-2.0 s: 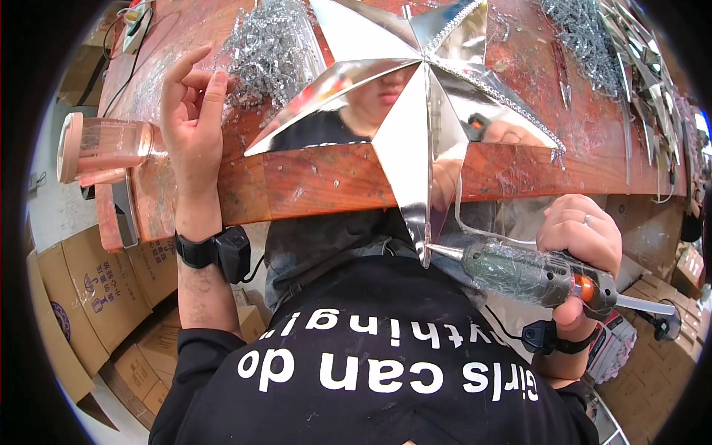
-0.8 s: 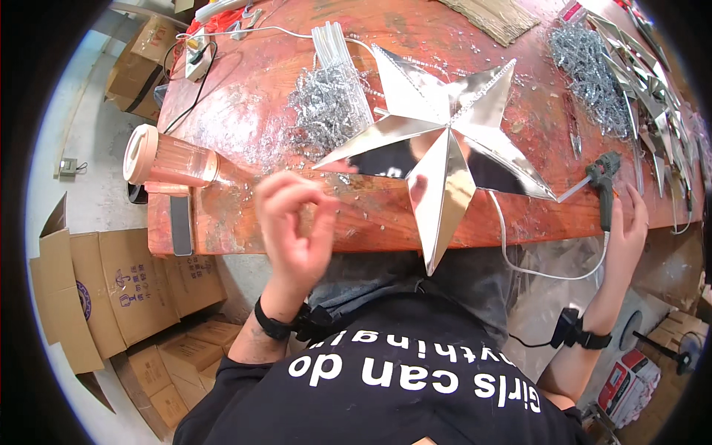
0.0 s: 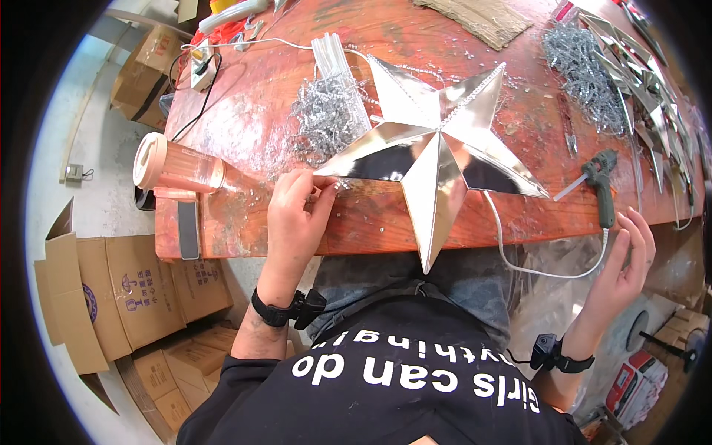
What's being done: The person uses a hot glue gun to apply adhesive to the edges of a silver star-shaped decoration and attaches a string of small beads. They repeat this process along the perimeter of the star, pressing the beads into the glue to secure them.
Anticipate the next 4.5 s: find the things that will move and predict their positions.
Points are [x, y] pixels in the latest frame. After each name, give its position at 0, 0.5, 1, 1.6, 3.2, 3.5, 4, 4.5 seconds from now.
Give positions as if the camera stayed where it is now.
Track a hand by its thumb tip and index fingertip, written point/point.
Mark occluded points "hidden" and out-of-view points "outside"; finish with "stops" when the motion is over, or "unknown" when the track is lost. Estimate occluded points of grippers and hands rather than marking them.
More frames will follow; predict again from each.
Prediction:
silver bead string: [337, 185] [342, 190] [329, 189] [193, 89] [535, 215] [518, 230] [493, 176] [494, 163]
left hand: [333, 190]/[324, 185] [352, 198]/[334, 191] [310, 208]/[307, 205] [104, 65]/[112, 76] [454, 178]/[439, 194] [459, 221]/[451, 214] [430, 134]/[412, 137] [413, 124]/[413, 117]

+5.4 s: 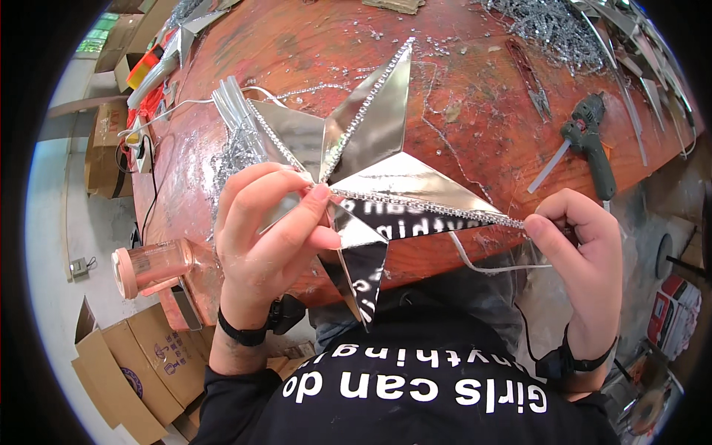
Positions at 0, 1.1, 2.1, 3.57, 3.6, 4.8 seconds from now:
green hot glue gun: [587, 133] [587, 133] [587, 133] [661, 229] [640, 238] [331, 272]
silver star decoration: [332, 189] [323, 189] [330, 188] [346, 173] stops
silver bead string: [428, 207] [418, 205] [411, 202] [418, 192] stops
left hand: [342, 226]/[326, 191] [341, 234]/[321, 191] [344, 232]/[323, 190] [224, 219]/[227, 213] [228, 219]/[230, 212] [236, 227]/[220, 213]
right hand: [531, 220]/[538, 231] [517, 216]/[528, 226] [458, 256]/[454, 208] [672, 259]/[655, 213] [657, 293]/[641, 227] [430, 377]/[499, 221]

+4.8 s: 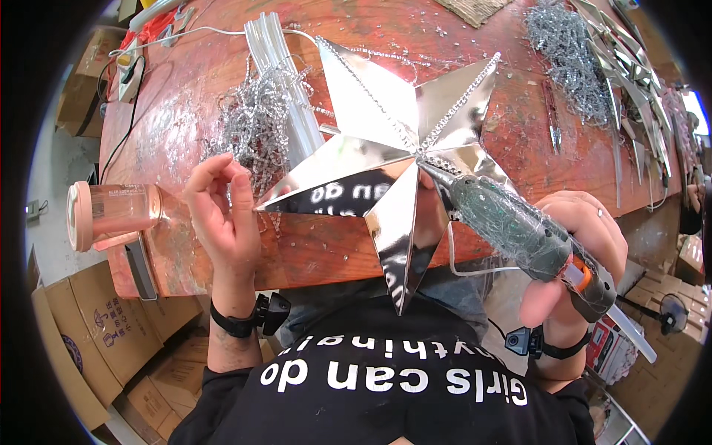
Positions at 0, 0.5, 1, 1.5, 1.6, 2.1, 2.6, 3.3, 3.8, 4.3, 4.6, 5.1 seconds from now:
green hot glue gun: [517, 230] [513, 253] [510, 272] [511, 275] [510, 276] [498, 309] [495, 321] [490, 340] [607, 199] [591, 199] stops
silver star decoration: [417, 155] [417, 155] [417, 155] [417, 155] [417, 155] [417, 155] [417, 155] [417, 155] [449, 154] [474, 147] stops
left hand: [238, 178]/[224, 156] [226, 180]/[214, 177] [244, 178]/[224, 166] [244, 181]/[226, 184] [245, 180]/[227, 185] [240, 171]/[229, 171] [239, 172]/[228, 175] [226, 172]/[221, 183] [289, 214]/[276, 203] [255, 261]/[235, 251] [230, 286]/[220, 281] [230, 293]/[215, 280]
right hand: [508, 345]/[547, 221] [500, 357]/[547, 241] [502, 382]/[542, 255] [510, 384]/[545, 257] [509, 381]/[545, 257] [494, 388]/[534, 277] [486, 393]/[532, 295] [485, 401]/[521, 311] [597, 212]/[602, 200] [422, 368]/[417, 358] [324, 310]/[311, 300] [312, 273]/[291, 258]

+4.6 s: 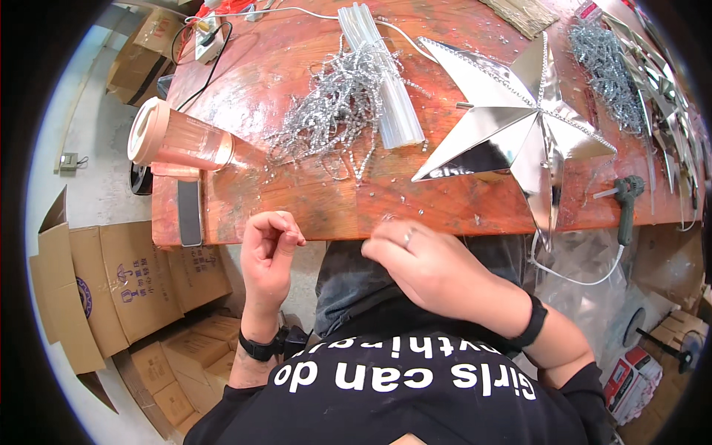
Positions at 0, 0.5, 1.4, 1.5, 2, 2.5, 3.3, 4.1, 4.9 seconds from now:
silver bead string: hidden [370, 172] [569, 316] [590, 301] [611, 288] [625, 235] [572, 206] [572, 215] [566, 203]
left hand: [294, 232]/[284, 225] [287, 245]/[275, 229] [311, 104]/[319, 86] [300, 103]/[307, 74] [472, 179]/[440, 168] [584, 239]/[587, 222] [518, 164]/[518, 160] [516, 175]/[533, 160] [506, 129]/[495, 128]
right hand: [389, 265]/[379, 252] [381, 229]/[366, 209] [621, 323]/[618, 335] [634, 303]/[629, 309] [647, 278]/[645, 269] [650, 239]/[651, 232] [605, 242]/[606, 239] [612, 251]/[605, 250] [593, 277]/[600, 261]

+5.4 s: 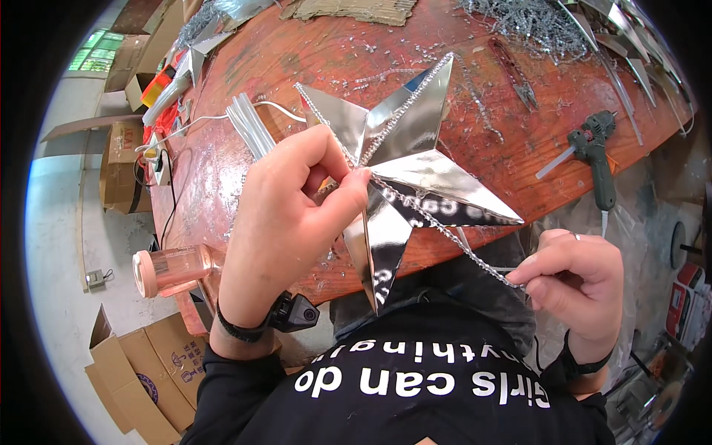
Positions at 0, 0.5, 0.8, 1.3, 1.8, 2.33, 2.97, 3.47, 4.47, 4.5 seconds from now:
silver bead string: [443, 229] [445, 212] [444, 202] [442, 195] [441, 195] [439, 193] [434, 192] [435, 193] [445, 191] [445, 191]
left hand: [354, 175]/[332, 187] [343, 173]/[343, 161] [351, 173]/[347, 168] [349, 170]/[342, 169] [349, 168]/[343, 168] [349, 167]/[343, 168] [348, 167]/[342, 170] [349, 169]/[343, 169] [304, 138]/[316, 115] [296, 138]/[309, 110]
right hand: [521, 292]/[519, 279] [534, 257]/[531, 231] [542, 241]/[532, 232] [538, 232]/[527, 221] [536, 232]/[526, 223] [515, 223]/[532, 172] [505, 213]/[512, 177] [509, 214]/[506, 175] [576, 182]/[577, 166] [564, 192]/[562, 177]

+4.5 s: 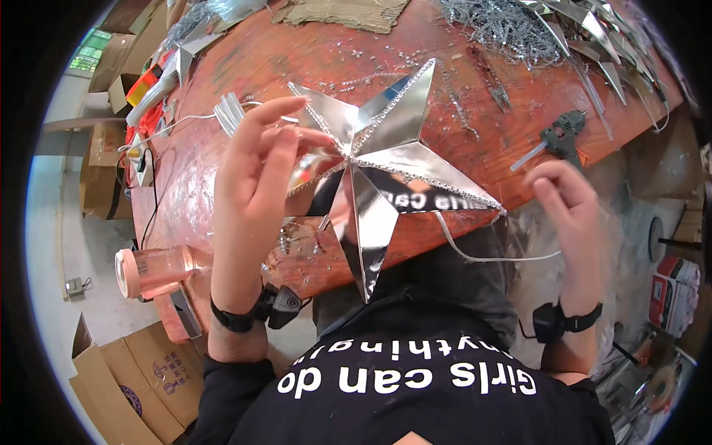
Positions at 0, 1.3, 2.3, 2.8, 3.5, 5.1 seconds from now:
green hot glue gun: [563, 135] [563, 135] [567, 139] [629, 139] [502, 190] [521, 235]
silver star decoration: [349, 159] [349, 161] [369, 155] stops
left hand: [292, 128]/[305, 104] [272, 196]/[269, 171] [249, 156]/[258, 139] [247, 166]/[232, 140] [223, 201]/[220, 186] [219, 187]/[204, 173]
right hand: [538, 183]/[535, 169] [501, 218]/[489, 198] [562, 155]/[582, 136] [644, 185]/[621, 148] [509, 319]/[509, 166] [523, 343]/[523, 202]

